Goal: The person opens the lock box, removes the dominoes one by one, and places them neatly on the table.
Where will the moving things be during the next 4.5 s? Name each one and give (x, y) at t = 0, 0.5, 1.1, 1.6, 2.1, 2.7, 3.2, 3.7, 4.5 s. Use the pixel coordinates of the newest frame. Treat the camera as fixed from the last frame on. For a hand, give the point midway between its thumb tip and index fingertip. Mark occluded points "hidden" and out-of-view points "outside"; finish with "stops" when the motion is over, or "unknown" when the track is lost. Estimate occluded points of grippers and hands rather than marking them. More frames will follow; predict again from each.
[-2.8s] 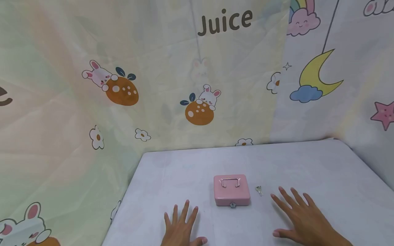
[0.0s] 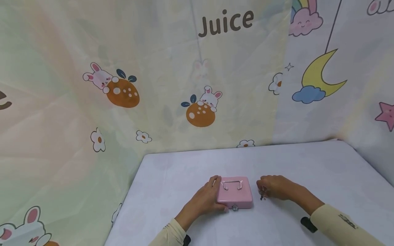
small silver keys on a ring: (263, 193) (263, 195) (259, 203) (250, 213) (243, 215) (238, 212) (238, 212) (237, 212) (235, 210)
right hand: (265, 197) (268, 199) (264, 209) (255, 219) (247, 222) (244, 220) (243, 221) (241, 223) (239, 220)

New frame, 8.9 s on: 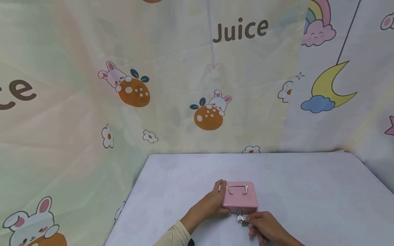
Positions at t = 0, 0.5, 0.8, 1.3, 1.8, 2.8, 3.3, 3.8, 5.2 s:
left hand: (230, 198) (230, 199) (227, 198) (226, 198) (226, 198) (227, 197) (226, 197) (227, 192) (226, 178)
right hand: (248, 225) (256, 218) (259, 209) (254, 201) (252, 200) (252, 199) (254, 199) (254, 194) (251, 179)

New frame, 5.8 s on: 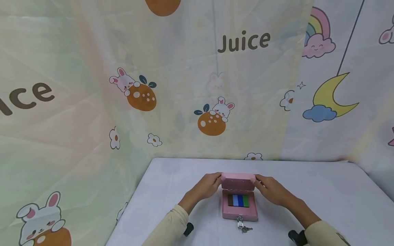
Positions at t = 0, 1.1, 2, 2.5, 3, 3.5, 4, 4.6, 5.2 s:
left hand: (226, 178) (226, 175) (224, 174) (222, 181) (224, 195) (225, 200) (231, 205) stops
right hand: (253, 180) (252, 178) (255, 179) (258, 185) (248, 193) (240, 200) (233, 202) (230, 203) (229, 203)

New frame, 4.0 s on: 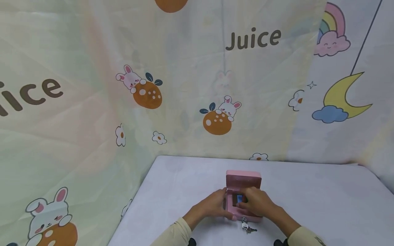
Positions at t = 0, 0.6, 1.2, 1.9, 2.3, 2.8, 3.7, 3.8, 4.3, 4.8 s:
right hand: (238, 203) (235, 204) (234, 203) (232, 204) stops

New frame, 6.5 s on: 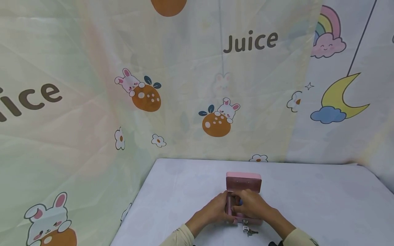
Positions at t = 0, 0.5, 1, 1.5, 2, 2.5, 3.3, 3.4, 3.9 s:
brown domino: (235, 201) (240, 201) (244, 201) (249, 202) (254, 203) (258, 202) (264, 203) (264, 203) (268, 203)
right hand: (233, 205) (237, 206) (242, 207) (247, 208) (252, 207) (255, 208) (262, 207) (263, 208) (268, 208)

